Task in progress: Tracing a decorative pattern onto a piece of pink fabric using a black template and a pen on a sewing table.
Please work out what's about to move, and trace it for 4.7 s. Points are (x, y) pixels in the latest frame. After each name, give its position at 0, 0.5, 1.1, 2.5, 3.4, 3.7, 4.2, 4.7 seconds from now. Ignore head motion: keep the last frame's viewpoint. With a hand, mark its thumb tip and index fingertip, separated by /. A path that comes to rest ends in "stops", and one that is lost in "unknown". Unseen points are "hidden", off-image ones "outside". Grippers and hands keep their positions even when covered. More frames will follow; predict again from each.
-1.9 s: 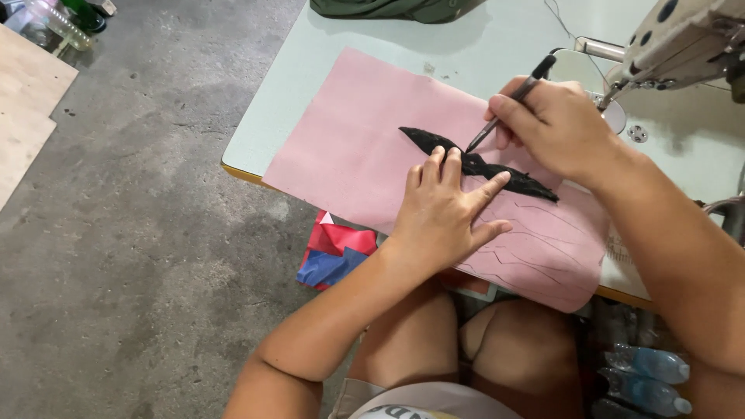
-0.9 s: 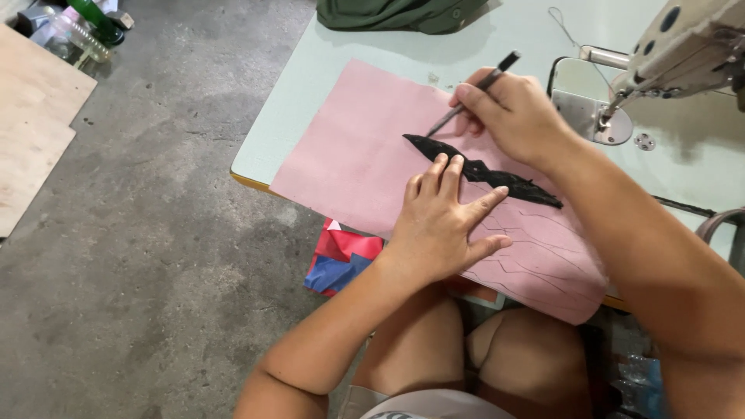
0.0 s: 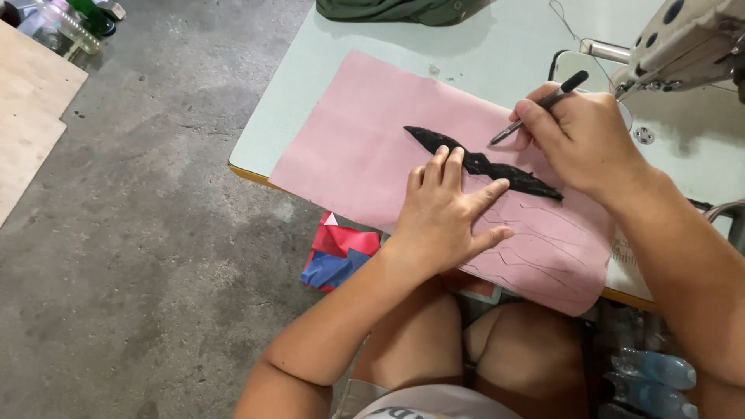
black pen: (538, 108) (542, 117) (677, 159) (546, 145) (572, 132) (557, 141) stops
black pointed template: (478, 164) (478, 164) (482, 164) (479, 163) (470, 134) (461, 142) stops
left hand: (510, 231)/(505, 180) (510, 232)/(504, 181) (487, 180)/(505, 180) (467, 155)/(505, 174) (452, 134)/(460, 112) (446, 144)/(452, 126) (449, 141)/(456, 126) (460, 143)/(461, 118)
right hand: (520, 103)/(513, 122) (526, 109)/(516, 132) (644, 151)/(626, 154) (531, 147)/(522, 156) (536, 172)/(541, 150) (525, 180)/(529, 159) (525, 174)/(530, 157) (525, 173)/(528, 158)

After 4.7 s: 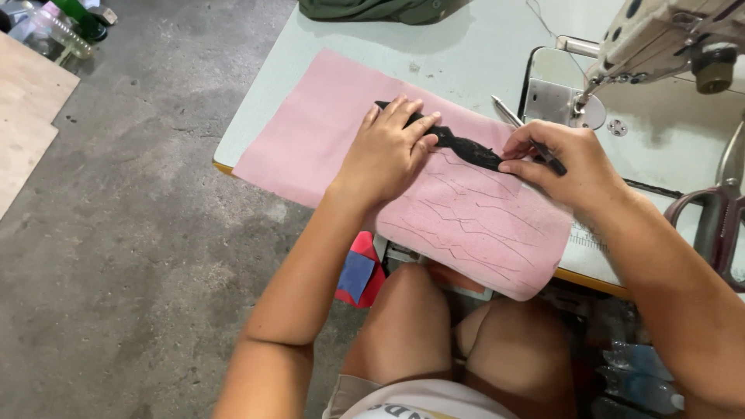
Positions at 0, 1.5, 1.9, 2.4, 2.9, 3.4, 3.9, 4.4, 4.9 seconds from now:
black pen: (529, 135) (441, 57) (433, 61) (477, 83) (482, 87) (519, 110) (490, 149) (426, 128) (487, 123)
left hand: (438, 140)/(440, 116) (471, 171)/(466, 146) (462, 174)/(462, 145) (461, 175)/(463, 145) (463, 175)/(468, 146) (465, 171)/(470, 149) (437, 143)/(465, 147) (422, 116)/(442, 135) (422, 134)/(462, 145)
right hand: (502, 169)/(505, 154) (429, 56)/(422, 69) (422, 58)/(414, 74) (463, 80)/(458, 103) (466, 86)/(467, 114) (502, 108)/(502, 127) (479, 157)/(477, 142) (412, 131)/(409, 122) (469, 123)/(463, 134)

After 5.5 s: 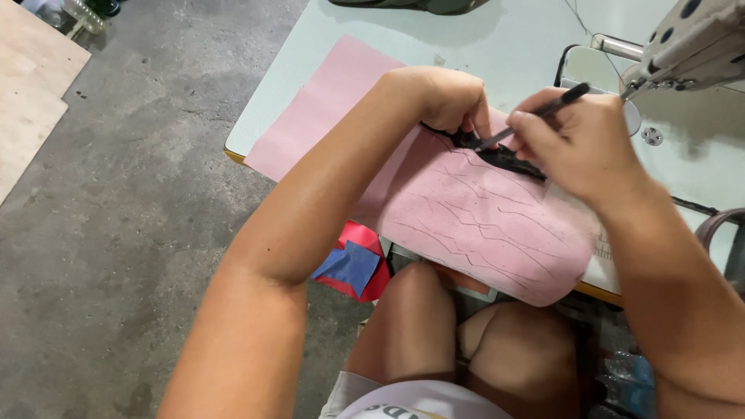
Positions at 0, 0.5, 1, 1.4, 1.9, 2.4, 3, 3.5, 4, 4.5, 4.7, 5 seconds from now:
black pen: (532, 118) (610, 109) (555, 107) (544, 112) (547, 131) (545, 131) (548, 132) (539, 138) stops
black pointed template: (467, 140) (464, 135) (458, 98) (455, 104) (458, 120) (459, 137) stops
left hand: (452, 122)/(490, 151) (443, 137)/(481, 106) (440, 95)/(449, 79) (435, 95)/(452, 80) (436, 130)/(458, 103) (436, 137)/(458, 118) (435, 133)/(456, 119) (434, 131)/(454, 118) (434, 137)/(452, 126) stops
right hand: (518, 116)/(512, 125) (586, 110)/(583, 109) (522, 136)/(530, 121) (505, 153)/(521, 132) (517, 172)/(528, 150) (516, 171)/(525, 158) (521, 174)/(527, 160) (518, 178)/(520, 163) (520, 179)/(523, 167) stops

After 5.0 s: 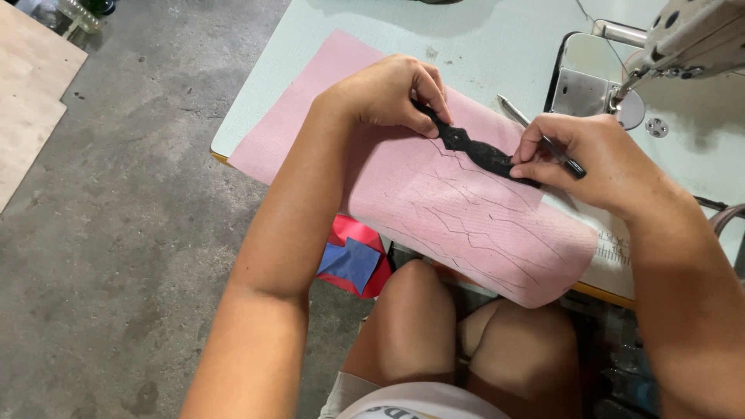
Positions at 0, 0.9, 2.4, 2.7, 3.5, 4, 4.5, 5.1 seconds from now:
black pen: (540, 136) (529, 140) (486, 111) (480, 104) (486, 105) (486, 109) (508, 90) (492, 94)
left hand: (432, 136)/(449, 125) (432, 125)/(444, 125) (427, 118)/(452, 144) (424, 117)/(449, 146) (429, 116)/(442, 140) (430, 119)/(437, 130) (427, 117)/(446, 137) (427, 117)/(451, 146)
right hand: (514, 175)/(523, 166) (508, 179)/(514, 168) (464, 108)/(459, 129) (462, 102)/(459, 129) (442, 121)/(447, 136) (442, 117)/(445, 134) (452, 113)/(458, 124) (453, 123)/(456, 129)

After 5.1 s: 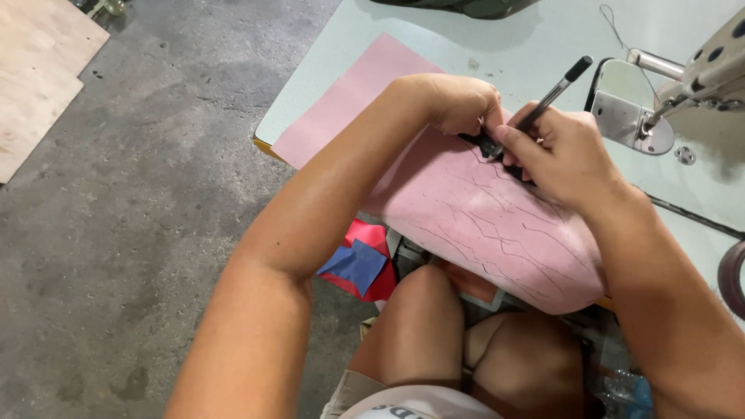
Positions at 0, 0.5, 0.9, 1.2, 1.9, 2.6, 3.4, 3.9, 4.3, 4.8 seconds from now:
black pen: (540, 107) (542, 107) (629, 62) (514, 82) (498, 72) (481, 51) (588, 84) (576, 160) (584, 148) (572, 142)
black pointed template: (492, 150) (495, 150) (500, 145) (501, 147) (502, 149) (502, 148) (504, 150) (496, 135) (494, 122) (495, 110)
left hand: (468, 124)/(489, 154) (467, 121)/(492, 153) (494, 167)/(493, 164) (525, 170)/(524, 146) (528, 169)/(538, 163) (526, 169)/(527, 158) (499, 179)/(512, 157) (430, 128)/(430, 105) (412, 108)/(413, 99) (404, 106)/(411, 94)
right hand: (499, 132)/(499, 138) (507, 130)/(507, 136) (562, 86)/(561, 93) (480, 117)/(486, 122) (468, 107)/(472, 109) (449, 83)/(454, 87) (547, 106)/(548, 113) (547, 174)/(549, 171) (541, 163)/(561, 153) (529, 162)/(548, 145)

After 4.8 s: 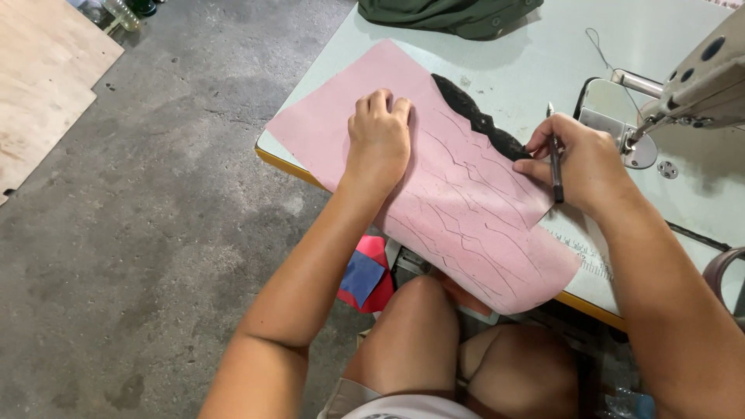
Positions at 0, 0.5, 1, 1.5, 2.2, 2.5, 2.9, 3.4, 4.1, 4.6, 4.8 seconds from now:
black pen: (554, 154) (553, 174) (557, 173) (556, 174) (550, 178) (582, 128) (480, 49) (467, 70) (472, 95) (486, 110) (487, 107)
black pointed template: (482, 123) (472, 147) (472, 157) (470, 154) (469, 159) stops
left hand: (398, 118)/(405, 108) (447, 116)/(460, 113) (450, 128)/(459, 126) (449, 125)/(457, 124) (531, 211)/(501, 176) (501, 200)/(508, 179) (524, 195)/(490, 153) (528, 196)/(496, 159) (512, 194)/(498, 161) (513, 200)/(505, 187) (512, 202)/(502, 178)
right hand: (515, 172)/(532, 157) (506, 193)/(524, 184) (514, 196)/(526, 186) (512, 196)/(523, 184) (516, 193)/(517, 185) (532, 123)/(512, 127) (445, 88)/(446, 93) (438, 102)/(440, 110) (449, 122)/(452, 127) (462, 135)/(466, 140) (463, 130)/(465, 136)

